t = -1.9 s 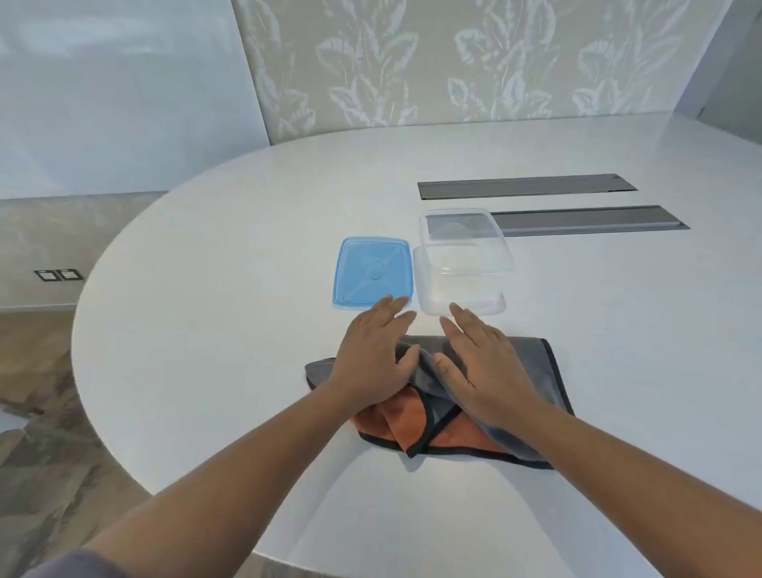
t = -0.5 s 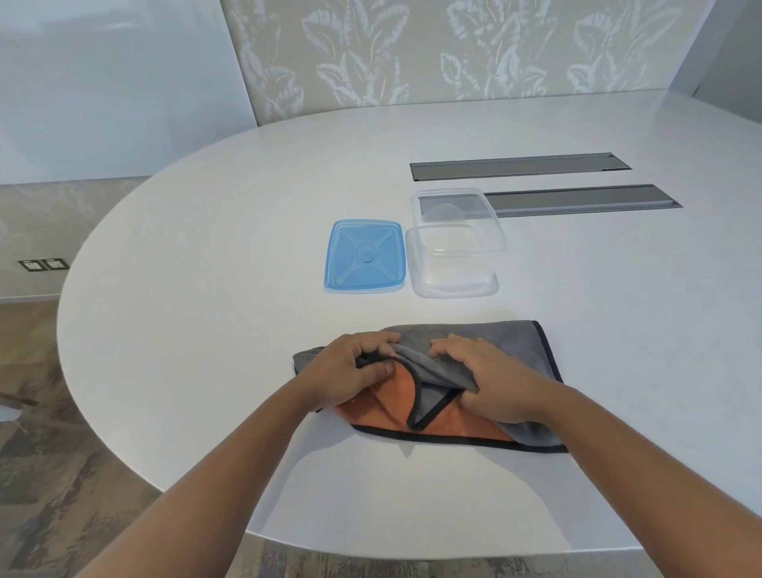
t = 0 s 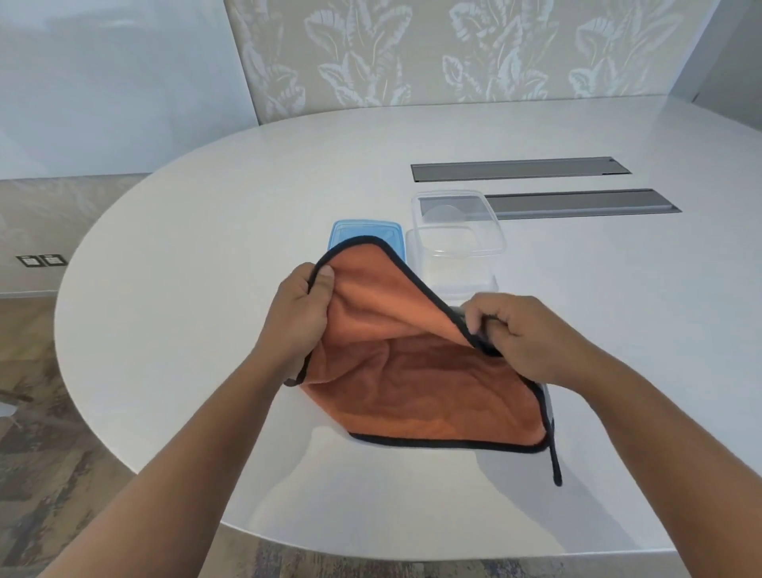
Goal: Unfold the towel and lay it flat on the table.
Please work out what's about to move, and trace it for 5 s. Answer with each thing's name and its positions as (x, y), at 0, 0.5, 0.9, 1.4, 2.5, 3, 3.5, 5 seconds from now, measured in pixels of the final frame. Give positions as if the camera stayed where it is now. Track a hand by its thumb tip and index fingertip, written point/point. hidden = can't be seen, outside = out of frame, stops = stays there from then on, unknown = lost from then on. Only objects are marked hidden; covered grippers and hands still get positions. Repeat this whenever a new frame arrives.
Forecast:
orange and gray towel: (419, 361) (422, 380) (432, 397) (420, 381) (421, 382) (423, 394) (423, 401) (426, 417)
left hand: (325, 263)/(334, 287) (328, 289)/(336, 310) (338, 319)/(338, 343) (308, 318)/(299, 312) (319, 384)/(321, 311) (328, 406)/(297, 315) (293, 420)/(339, 389) (409, 459)/(394, 346)
right hand: (493, 321)/(471, 331) (495, 408)/(480, 374) (522, 350)/(493, 329) (525, 298)/(528, 287) (472, 469)/(459, 409) (472, 454)/(486, 436) (446, 440)/(438, 375) (452, 401)/(470, 342)

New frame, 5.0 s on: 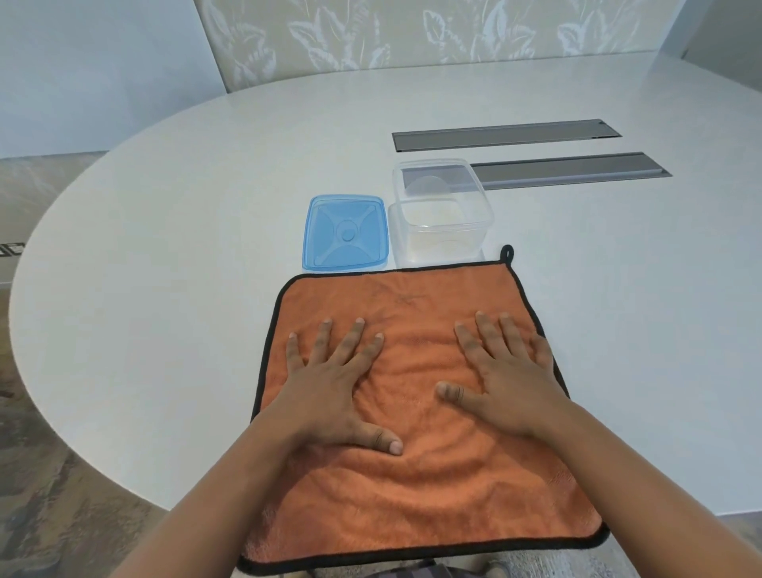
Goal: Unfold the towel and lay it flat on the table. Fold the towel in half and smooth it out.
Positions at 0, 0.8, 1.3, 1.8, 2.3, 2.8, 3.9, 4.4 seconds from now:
orange and gray towel: (414, 399) (414, 394) (414, 391) (414, 391) (414, 389) (415, 388) (407, 372) (409, 341)
left hand: (397, 445)/(378, 329) (389, 364)/(368, 307) (370, 332)/(355, 299) (352, 309)/(331, 281) (300, 292)/(294, 276) (293, 298)/(303, 288) (329, 316)/(333, 297) (321, 289)/(328, 280)
right hand: (440, 384)/(457, 320) (430, 350)/(441, 304) (446, 312)/(462, 302) (459, 296)/(479, 268) (493, 290)/(503, 291) (507, 293)/(489, 283) (486, 312)/(460, 300) (497, 297)/(478, 276)

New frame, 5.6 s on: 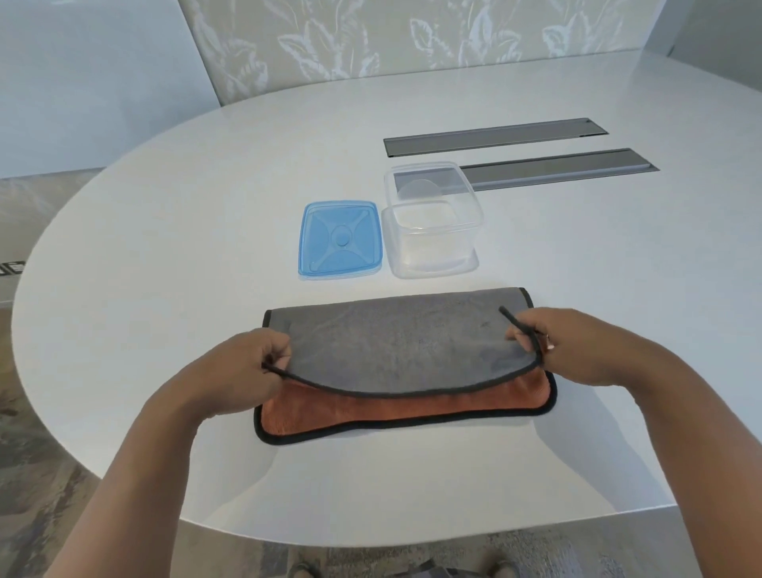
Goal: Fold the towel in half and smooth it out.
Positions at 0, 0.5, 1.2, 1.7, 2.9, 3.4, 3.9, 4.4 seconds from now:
left hand: (265, 382)/(272, 375) (339, 370)/(330, 360) (312, 419)/(329, 407) (300, 429)/(320, 425) (383, 372)/(381, 328) (380, 352)/(379, 315) (372, 346)/(355, 304) (329, 336)/(315, 311)
right hand: (540, 353)/(532, 356) (497, 370)/(548, 371) (431, 423)/(422, 399) (439, 422)/(439, 412) (405, 376)/(402, 330) (416, 347)/(421, 306) (454, 326)/(470, 290) (469, 320)/(487, 295)

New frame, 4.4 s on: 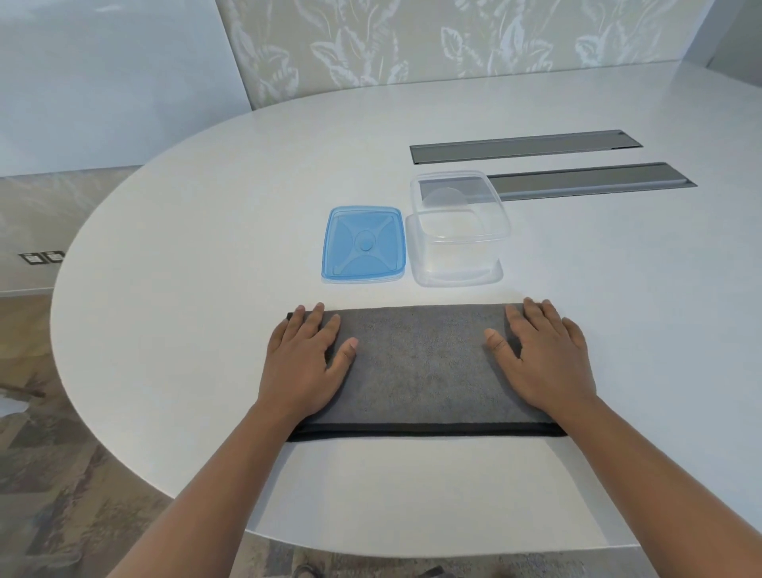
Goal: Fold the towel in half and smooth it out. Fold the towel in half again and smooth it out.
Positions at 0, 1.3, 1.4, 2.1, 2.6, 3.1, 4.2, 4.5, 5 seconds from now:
orange and gray towel: (425, 369) (427, 369) (428, 368) (467, 351) (501, 346) (498, 357) (493, 357) (486, 356) (418, 349)
left hand: (351, 340)/(337, 314) (314, 350)/(296, 343) (313, 347)/(305, 340) (401, 293)/(405, 268) (450, 280)/(435, 301) (464, 295)/(441, 306) (467, 415)/(487, 365) (434, 410)/(486, 368) (495, 376)/(479, 322)
right hand: (493, 332)/(511, 307) (396, 337)/(419, 296) (395, 337)/(415, 294) (473, 301)/(459, 285) (537, 304)/(523, 289) (538, 326)/(542, 308) (546, 325)/(546, 323) (545, 328)/(546, 330) (490, 337)/(492, 303)

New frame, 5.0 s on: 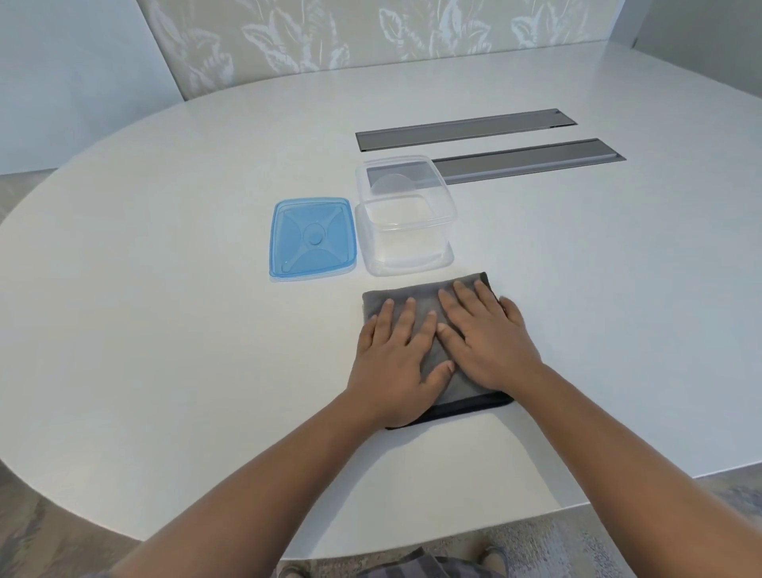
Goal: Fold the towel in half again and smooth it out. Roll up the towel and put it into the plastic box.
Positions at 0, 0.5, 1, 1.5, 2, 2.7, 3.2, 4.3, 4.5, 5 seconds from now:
orange and gray towel: (438, 348) (438, 348) (438, 348) (438, 348) (438, 348) (438, 348) (438, 348) (368, 340) (367, 340) (376, 339)
left hand: (449, 360)/(432, 308) (435, 347)/(418, 303) (370, 347)/(359, 301) (365, 324)/(369, 290) (365, 329)/(362, 289) (374, 347)/(362, 302) (342, 328)/(321, 294) (338, 335)/(316, 295) (332, 328)/(315, 284) (337, 323)/(319, 271)
right hand: (443, 322)/(443, 287) (438, 320)/(444, 284) (376, 319)/(387, 282) (377, 318)/(383, 280) (376, 320)/(379, 282) (384, 328)/(379, 296) (393, 305)/(396, 267) (373, 290)/(376, 266) (376, 292)/(375, 275) (363, 335)/(370, 303)

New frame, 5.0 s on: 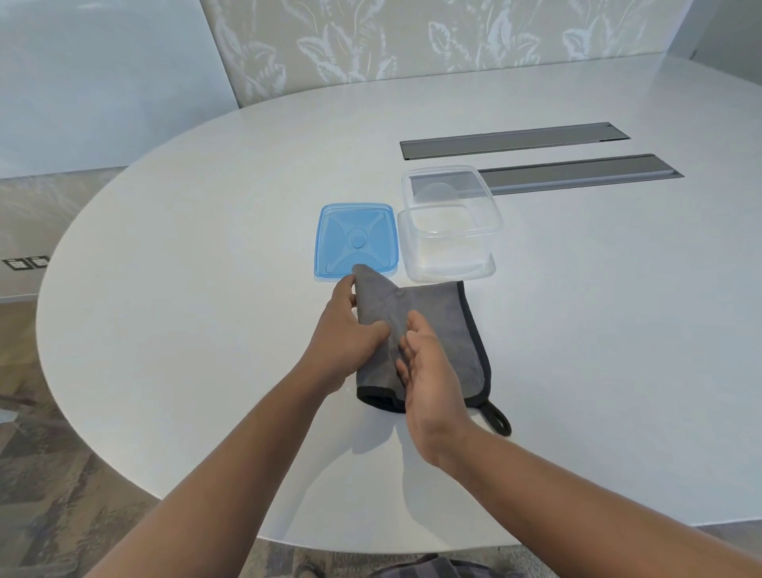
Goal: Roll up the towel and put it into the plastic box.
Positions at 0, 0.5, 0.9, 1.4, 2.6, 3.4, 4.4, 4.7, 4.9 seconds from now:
orange and gray towel: (417, 343) (425, 343) (446, 340) (451, 341) (447, 351) (447, 351) (447, 341) (454, 313) (449, 291)
left hand: (381, 325)/(365, 273) (394, 320)/(401, 281) (451, 337)/(435, 289) (468, 349)/(457, 299) (451, 299)/(456, 281) (455, 305)/(463, 286) (463, 300)/(448, 294) (458, 271)/(448, 260) (450, 248)/(440, 236)
right hand: (406, 338)/(413, 308) (410, 311)/(410, 306) (463, 322)/(448, 302) (467, 309)/(473, 287) (439, 342)/(457, 296) (437, 346)/(458, 302) (459, 341)/(470, 295) (477, 282)/(491, 263) (471, 253)/(464, 254)

